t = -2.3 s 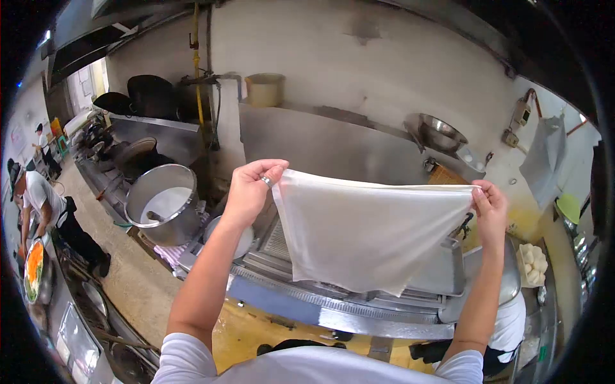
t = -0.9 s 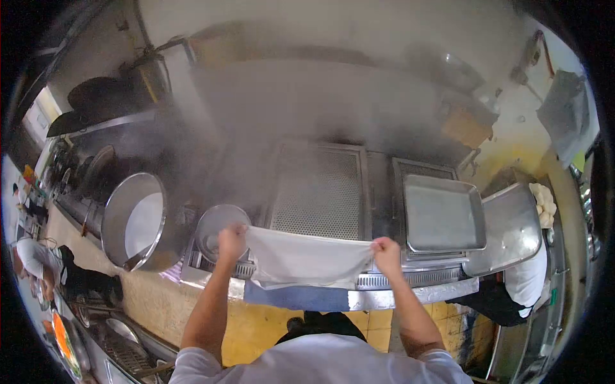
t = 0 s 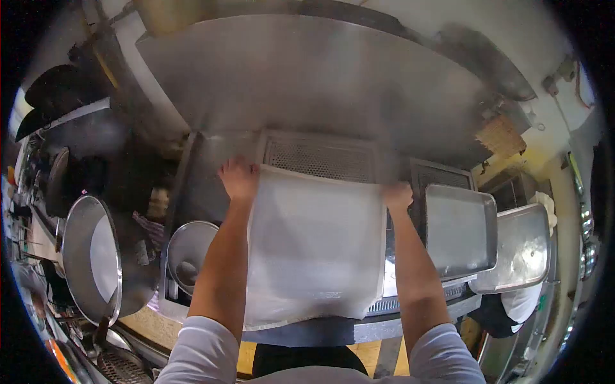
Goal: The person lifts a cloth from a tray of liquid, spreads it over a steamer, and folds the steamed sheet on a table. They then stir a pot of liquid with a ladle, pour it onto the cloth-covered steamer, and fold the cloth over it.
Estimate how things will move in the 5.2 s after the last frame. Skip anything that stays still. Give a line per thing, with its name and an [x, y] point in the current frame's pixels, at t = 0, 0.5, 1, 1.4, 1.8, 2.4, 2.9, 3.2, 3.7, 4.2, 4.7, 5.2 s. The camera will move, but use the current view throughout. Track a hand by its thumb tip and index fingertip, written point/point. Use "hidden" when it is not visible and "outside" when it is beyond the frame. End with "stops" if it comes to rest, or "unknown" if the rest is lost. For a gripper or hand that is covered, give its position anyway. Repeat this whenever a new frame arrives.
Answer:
white steaming cloth: [315, 245] [316, 226] [310, 225] [307, 223] [314, 223] [319, 231] [312, 223] [311, 223] [314, 226] [314, 229] [316, 237] [316, 237]
left hand: [254, 167]/[247, 163] [255, 150]/[252, 144] [251, 164]/[252, 147] [253, 171]/[255, 153] [250, 190]/[250, 171] [261, 295]/[260, 281] [288, 327]/[287, 318] [279, 334]/[279, 327] [251, 341]/[251, 334] [252, 350]/[251, 343] [324, 336]/[325, 327] [327, 346]/[326, 336]
right hand: [386, 188]/[389, 189] [384, 170]/[389, 169] [309, 180]/[315, 168] [263, 177]/[263, 179] [259, 278]/[260, 272] [372, 290]/[373, 288] [378, 178]/[388, 166] [374, 182]/[384, 162] [359, 273]/[374, 252] [264, 275]/[273, 283] [412, 274]/[411, 270] [432, 267]/[435, 265]

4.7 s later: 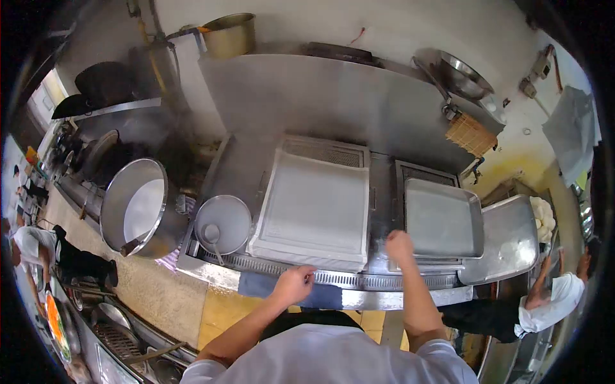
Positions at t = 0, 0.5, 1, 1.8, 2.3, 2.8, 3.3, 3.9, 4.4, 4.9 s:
long ladle with wooden handle: [136, 242] [136, 242] [136, 242] [129, 220] [131, 236] [146, 209] [142, 231] [139, 228] [144, 215] [144, 230]
left hand: [311, 278]/[313, 270] [313, 289]/[313, 281] [204, 285]/[202, 276] [120, 254]/[120, 250] [123, 254]/[120, 248] stops
right hand: [390, 240]/[390, 239] [409, 240]/[413, 239] [194, 291]/[180, 273] [124, 226]/[127, 223] [120, 239]/[125, 234] [151, 223]/[150, 214] [140, 242]/[142, 232] [128, 225]/[136, 222] [143, 228]/[147, 222] [137, 234]/[145, 238]

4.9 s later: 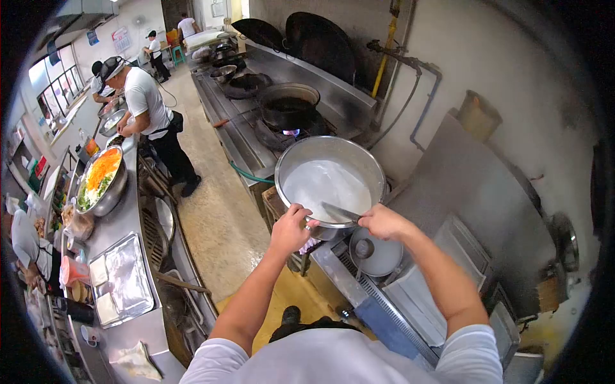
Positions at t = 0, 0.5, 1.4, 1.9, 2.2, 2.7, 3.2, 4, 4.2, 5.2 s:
long ladle with wooden handle: [346, 214] [359, 210] [382, 193] [341, 159] [328, 153] [297, 148] [272, 173] [275, 174] [280, 165] [280, 165]
small metal ladle: [363, 251] [363, 251] [363, 251] [364, 249] [381, 238] [356, 158] [334, 166] [330, 180] [345, 175] [465, 280]
left hand: [317, 222]/[310, 214] [317, 219]/[311, 212] [386, 200]/[396, 196] [346, 145]/[347, 137] [329, 137]/[325, 133] [295, 140]/[292, 135] [272, 169]/[272, 162] [277, 176]/[267, 171] [287, 213]/[280, 205] [412, 302]/[415, 293]
right hand: [361, 222]/[362, 228] [382, 242]/[379, 239] [371, 271]/[378, 261] [359, 259]/[361, 264] [376, 252]/[372, 251] [369, 171]/[370, 171] [343, 177]/[345, 177] [341, 189]/[343, 194] [357, 186]/[357, 192] [462, 292]/[462, 295]

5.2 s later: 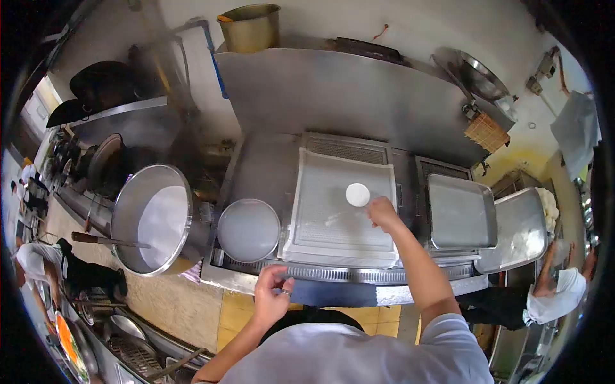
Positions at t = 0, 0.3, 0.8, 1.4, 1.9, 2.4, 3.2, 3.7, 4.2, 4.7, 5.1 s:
small metal ladle: [358, 196] [366, 198] [366, 210] [372, 204] [373, 167] [388, 186] [355, 194] [252, 229] [238, 243] stops
left hand: [290, 281]/[284, 271] [297, 277]/[293, 265] [287, 270]/[283, 258] [275, 269]/[271, 259] [321, 256]/[313, 239] [341, 207]/[321, 191] [284, 214]/[275, 201] [245, 256]/[244, 249] [243, 296]/[236, 289] [251, 360]/[239, 356] outside
right hand: [366, 210]/[367, 213] [371, 211]/[371, 216] [375, 227]/[378, 233] [381, 217]/[382, 218] [378, 193]/[378, 181] [391, 219]/[389, 203] [365, 227]/[360, 209] [263, 247]/[256, 242] [253, 273]/[260, 268] [254, 360]/[252, 352] outside

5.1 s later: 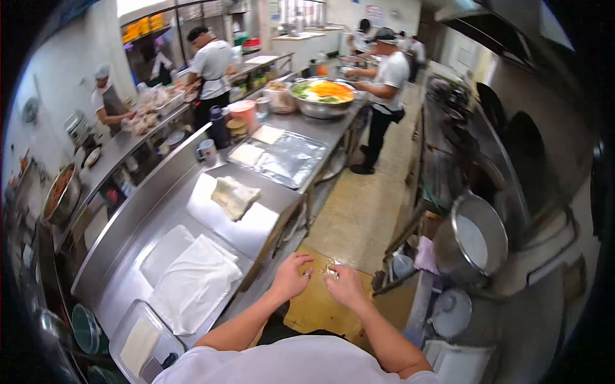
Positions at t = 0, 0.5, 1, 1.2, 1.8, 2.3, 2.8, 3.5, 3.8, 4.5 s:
steel steamer lid: [240, 206] [234, 200] [240, 208] [250, 211] [368, 309] outside outside [462, 379] stops
stained folded rag: [234, 197] [228, 194] [237, 202] [243, 208] [362, 312] outside outside [474, 381] stops
left hand: [311, 269]/[311, 260] [224, 206]/[222, 199] [216, 200]/[214, 194] [224, 203]/[223, 195] [340, 311]/[349, 302] [417, 378]/[429, 373] [459, 336]/[465, 333] [464, 327]/[468, 325] [463, 331]/[467, 328] [461, 344]/[466, 342]
right hand: [327, 277]/[332, 268] [232, 189]/[236, 180] [233, 189]/[236, 187] [243, 196]/[246, 193] [371, 316]/[378, 307] outside outside outside [484, 382]/outside [487, 379]/outside

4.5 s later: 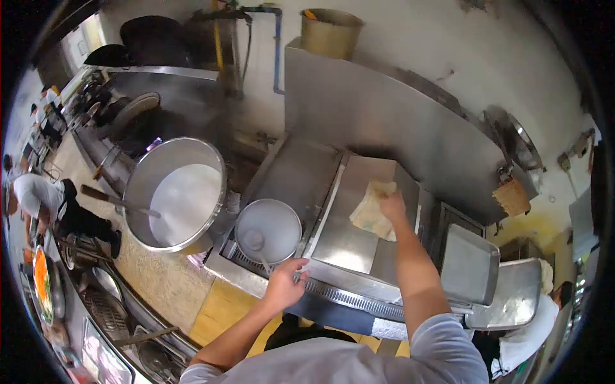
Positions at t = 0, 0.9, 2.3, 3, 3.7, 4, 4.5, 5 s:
steel steamer lid: [365, 216] [371, 236] stops
white steaming cloth: outside outside outside outside outside [271, 381] outside outside
left hand: [306, 274]/[306, 263] [306, 382]/[294, 375] outside outside outside outside outside outside
right hand: [383, 193]/[396, 191] [308, 372]/[303, 362] outside outside [225, 381]/outside [230, 364]/[229, 365] outside outside

